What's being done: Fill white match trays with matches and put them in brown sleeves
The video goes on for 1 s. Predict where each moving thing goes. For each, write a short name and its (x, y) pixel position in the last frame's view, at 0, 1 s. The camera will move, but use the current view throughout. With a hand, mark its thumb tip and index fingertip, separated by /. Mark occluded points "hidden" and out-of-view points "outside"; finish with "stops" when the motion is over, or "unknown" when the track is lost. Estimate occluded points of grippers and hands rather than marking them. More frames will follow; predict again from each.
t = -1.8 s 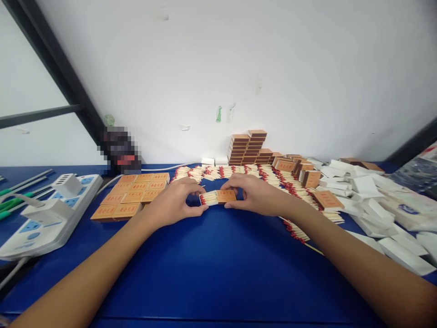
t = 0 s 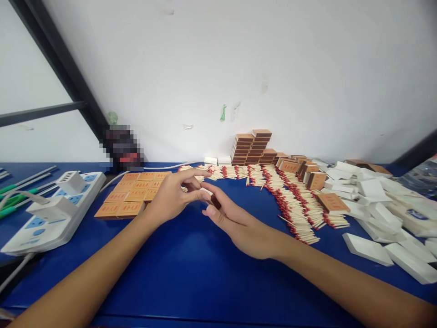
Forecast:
left hand: (215, 192)/(212, 178) (217, 203)/(217, 175)
right hand: (207, 208)/(196, 181) (218, 198)/(214, 195)

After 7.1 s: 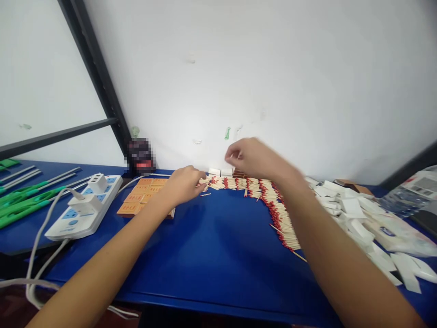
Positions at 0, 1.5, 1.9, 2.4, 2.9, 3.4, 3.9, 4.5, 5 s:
white match tray: hidden (209, 218) (204, 209) (205, 208) (205, 206) (208, 207) (192, 183) (190, 179) (208, 207)
small bunch of red-tipped matches: hidden hidden hidden hidden hidden hidden hidden (196, 202) (225, 204)
left hand: (203, 184)/(202, 182) (205, 225)/(202, 217) (201, 216)/(197, 210) (203, 215)/(197, 209) (202, 212)/(198, 207) (204, 214)/(201, 209) (189, 189)/(184, 186) (188, 184)/(184, 180) (204, 212)/(202, 208)

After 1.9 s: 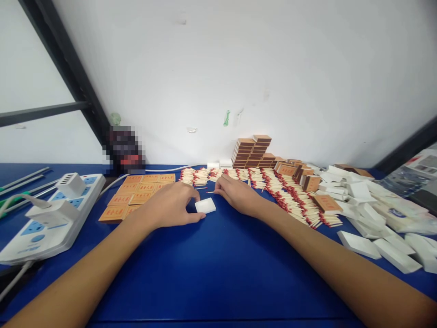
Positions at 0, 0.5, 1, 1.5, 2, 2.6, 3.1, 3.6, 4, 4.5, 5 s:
white match tray: (206, 206) (207, 205) (206, 202) (210, 204) (189, 178) (187, 173) (210, 203) (215, 208) (214, 209) (214, 209) (207, 202)
small bunch of red-tipped matches: hidden hidden hidden hidden hidden (194, 199) (227, 198) (216, 205) (214, 208) (219, 208) (226, 200)
left hand: (202, 215)/(197, 208) (205, 213)/(197, 207) (204, 210)/(197, 204) (206, 212)/(201, 207) (186, 185)/(180, 181) (185, 179)/(180, 174) (206, 210)/(203, 204) (209, 214)/(209, 207) (209, 215)/(208, 209) (209, 215)/(208, 208) (203, 208)/(200, 202)
right hand: (216, 189)/(217, 192) (217, 182)/(217, 183) (226, 186)/(227, 188) (216, 200)/(219, 201) (212, 194)/(211, 195) (198, 200)/(203, 202) (234, 196)/(235, 200) (221, 204)/(223, 208) (219, 207)/(219, 210) (224, 208)/(223, 209) (231, 199)/(233, 202)

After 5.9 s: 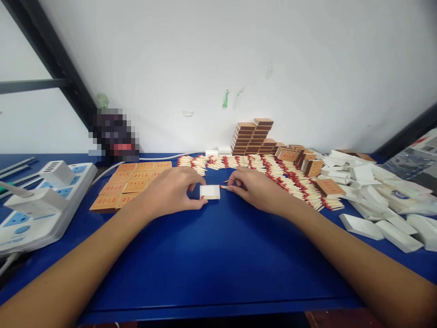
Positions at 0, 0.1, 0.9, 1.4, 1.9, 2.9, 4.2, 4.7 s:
white match tray: (210, 192) (209, 192) (211, 193) (210, 193) (210, 193) (174, 158) (207, 188) (196, 177)
left hand: (204, 199)/(203, 190) (204, 198)/(203, 190) (206, 200)/(203, 194) (206, 200)/(203, 194) (206, 201)/(203, 194) (172, 164)/(166, 157) (202, 194)/(201, 184) (191, 184)/(188, 175)
right hand: (229, 187)/(231, 189) (230, 187)/(231, 189) (223, 186)/(224, 190) (229, 182)/(231, 185) (234, 180)/(235, 183) (189, 178)/(188, 178) (223, 178)/(223, 180) (215, 177)/(214, 180)

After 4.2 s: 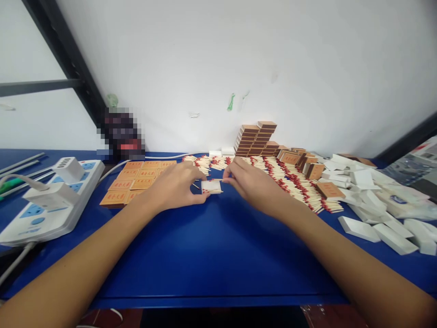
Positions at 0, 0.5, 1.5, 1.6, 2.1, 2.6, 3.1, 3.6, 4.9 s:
white match tray: (211, 187) (201, 175) (185, 167) (190, 169) (177, 153) (179, 155) (181, 155) (184, 157) (190, 166)
pinch of red-tipped matches: hidden hidden hidden hidden hidden hidden (193, 178) (194, 179) (202, 167)
left hand: (206, 192)/(205, 182) (196, 182)/(193, 174) (183, 172)/(179, 164) (187, 174)/(184, 167) (175, 159)/(169, 157) (177, 161)/(172, 158) (179, 161)/(174, 156) (180, 163)/(177, 158) (188, 174)/(184, 165)
right hand: (227, 177)/(227, 180) (219, 177)/(218, 179) (203, 169)/(204, 171) (200, 166)/(202, 166) (186, 172)/(182, 175) (184, 181)/(181, 183) (192, 174)/(192, 175) (196, 185)/(202, 186) (205, 171)/(205, 173)

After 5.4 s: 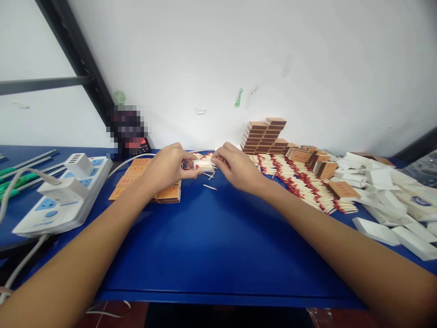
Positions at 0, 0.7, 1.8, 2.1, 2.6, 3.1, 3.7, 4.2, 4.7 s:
white match tray: (203, 165) (196, 160) (196, 159) (197, 159) (199, 165) (207, 174) (195, 160) stops
left hand: (200, 172)/(197, 164) (193, 165)/(187, 162) (194, 166)/(188, 162) (196, 167)/(189, 162) (196, 172)/(191, 165) (204, 180)/(201, 173) (193, 165)/(187, 162) stops
right hand: (214, 162)/(213, 165) (215, 178)/(216, 180) (217, 175)/(222, 181) (219, 177)/(226, 180) (223, 169)/(228, 172) (211, 172)/(213, 172) (203, 180)/(203, 182) (204, 177)/(206, 179) (205, 182)/(216, 188)

